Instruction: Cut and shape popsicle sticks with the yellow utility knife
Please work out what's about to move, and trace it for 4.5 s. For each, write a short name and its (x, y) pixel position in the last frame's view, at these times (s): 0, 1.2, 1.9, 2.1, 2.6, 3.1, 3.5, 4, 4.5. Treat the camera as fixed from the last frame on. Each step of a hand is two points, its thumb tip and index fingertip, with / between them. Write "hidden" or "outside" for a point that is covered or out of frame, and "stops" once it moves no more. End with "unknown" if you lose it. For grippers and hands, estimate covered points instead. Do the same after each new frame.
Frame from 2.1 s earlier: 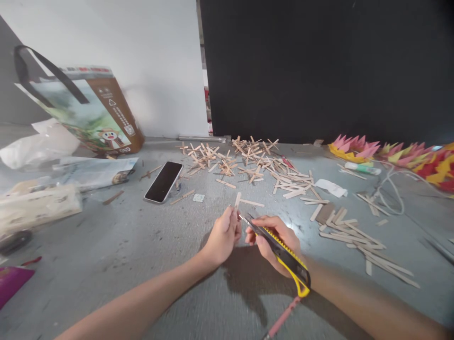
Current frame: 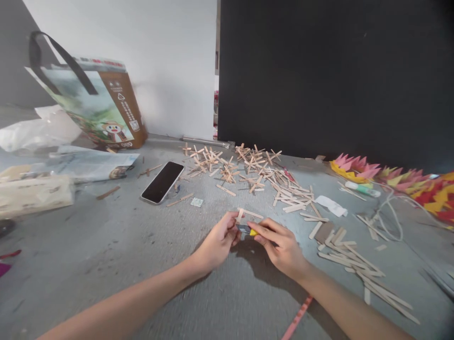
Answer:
left hand: (242, 227)/(246, 223) (247, 231)/(245, 226) (248, 230)/(243, 238) (248, 230)/(243, 239) (243, 232)/(241, 243) (243, 233)/(239, 246) (240, 236)/(239, 249) (244, 232)/(239, 247) (243, 232)/(239, 248)

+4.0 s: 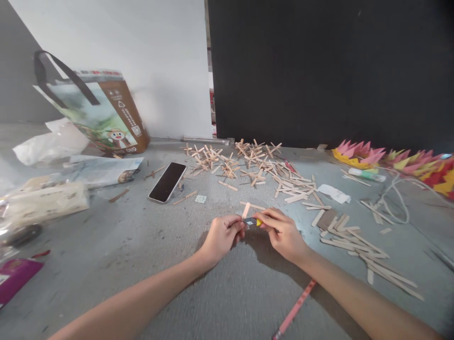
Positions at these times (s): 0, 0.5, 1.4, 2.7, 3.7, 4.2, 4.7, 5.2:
right hand: (266, 222)/(249, 217) (264, 222)/(250, 217) (263, 223)/(250, 215) (262, 229)/(256, 225) stops

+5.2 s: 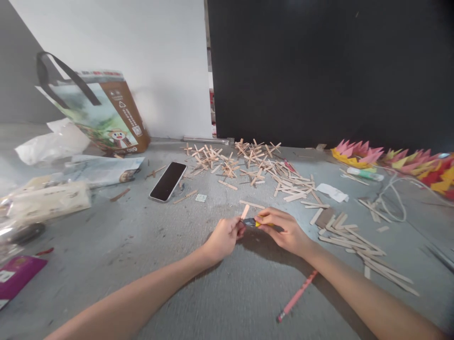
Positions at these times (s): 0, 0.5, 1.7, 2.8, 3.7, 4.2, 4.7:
yellow and black utility knife: (262, 225) (263, 223) (266, 222) (266, 223) (266, 224) (266, 222) (270, 217)
right hand: (261, 227)/(256, 226) (262, 227)/(258, 226) (266, 222)/(261, 225) (266, 222)/(262, 227) (264, 223)/(260, 227) (265, 222)/(262, 226) (269, 218)/(268, 222)

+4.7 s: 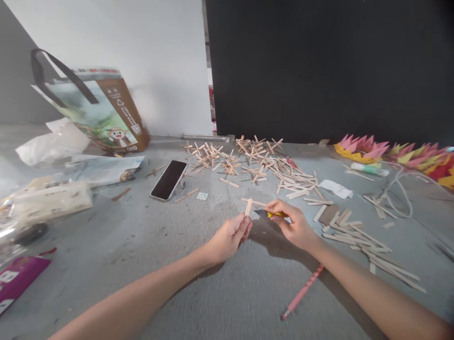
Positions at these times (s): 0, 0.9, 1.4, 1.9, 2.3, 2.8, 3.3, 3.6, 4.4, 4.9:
yellow and black utility knife: (272, 214) (269, 220) (268, 220) (266, 221) (267, 221) (266, 224) (267, 222) (267, 224) (272, 218) (266, 220)
wooden popsicle stick: (248, 210) (250, 213) (250, 213) (249, 213) (250, 212) (250, 215) (249, 212) (250, 215) (238, 205) (247, 212)
left hand: (250, 218)/(243, 235) (252, 221)/(245, 237) (252, 221)/(246, 237) (252, 223)/(245, 238) (251, 222)/(244, 237) (251, 226)/(246, 240) (251, 222)/(244, 238) (251, 228)/(246, 242) (243, 212)/(240, 228) (250, 219)/(245, 236)
right hand: (271, 216)/(271, 219) (267, 221)/(265, 225) (268, 220)/(264, 224) (266, 222)/(263, 226) (267, 221)/(264, 226) (267, 223)/(261, 226) (267, 222)/(264, 227) (266, 224)/(263, 228) (273, 216)/(268, 216) (268, 222)/(255, 212)

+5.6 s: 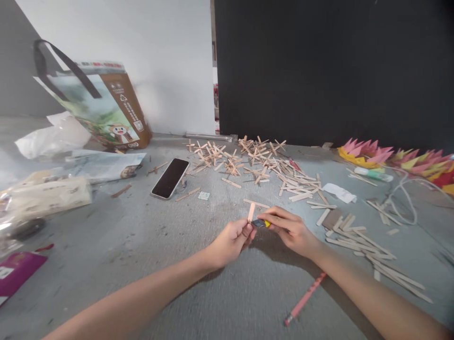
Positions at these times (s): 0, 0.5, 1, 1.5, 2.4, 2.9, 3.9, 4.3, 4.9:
yellow and black utility knife: (270, 224) (269, 227) (269, 226) (269, 223) (281, 212) (281, 205) (299, 249) (286, 236) (274, 229)
wooden popsicle stick: (251, 215) (252, 218) (253, 217) (253, 215) (243, 203) (255, 232) (251, 223) stops
left hand: (254, 223)/(248, 241) (251, 233)/(247, 245) (248, 237)/(249, 242) (255, 222)/(247, 239) (247, 213)/(248, 214) (254, 233)/(246, 240) (245, 231)/(249, 226) (251, 231)/(259, 219) (252, 236)/(255, 226)
right hand: (271, 225)/(256, 217) (269, 225)/(256, 222) (269, 225)/(255, 222) (269, 223)/(255, 217) (281, 212)/(269, 204) (279, 206)/(271, 200) (300, 253)/(281, 241) (297, 243)/(276, 229) (275, 234)/(261, 221)

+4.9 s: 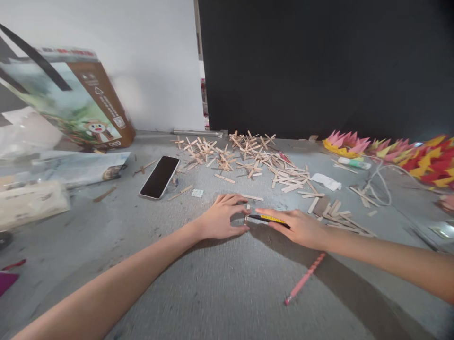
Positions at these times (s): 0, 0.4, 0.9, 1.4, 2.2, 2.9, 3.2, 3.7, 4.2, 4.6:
yellow and black utility knife: (270, 220) (268, 220) (267, 220) (265, 217) (266, 221) (265, 212) (259, 208) stops
wooden popsicle stick: (247, 214) (247, 215) (247, 215) (247, 216) (247, 217) (245, 213) (242, 207) stops
left hand: (249, 229)/(251, 219) (249, 229)/(250, 218) (248, 230)/(249, 218) (249, 230)/(249, 218) (250, 231)/(255, 209) (246, 230)/(250, 202) (243, 222)/(245, 199) stops
right hand: (271, 225)/(257, 214) (271, 224)/(256, 215) (269, 225)/(266, 224) (265, 220)/(275, 224) (265, 223)/(273, 224) (268, 213)/(260, 211) (262, 211)/(249, 206) stops

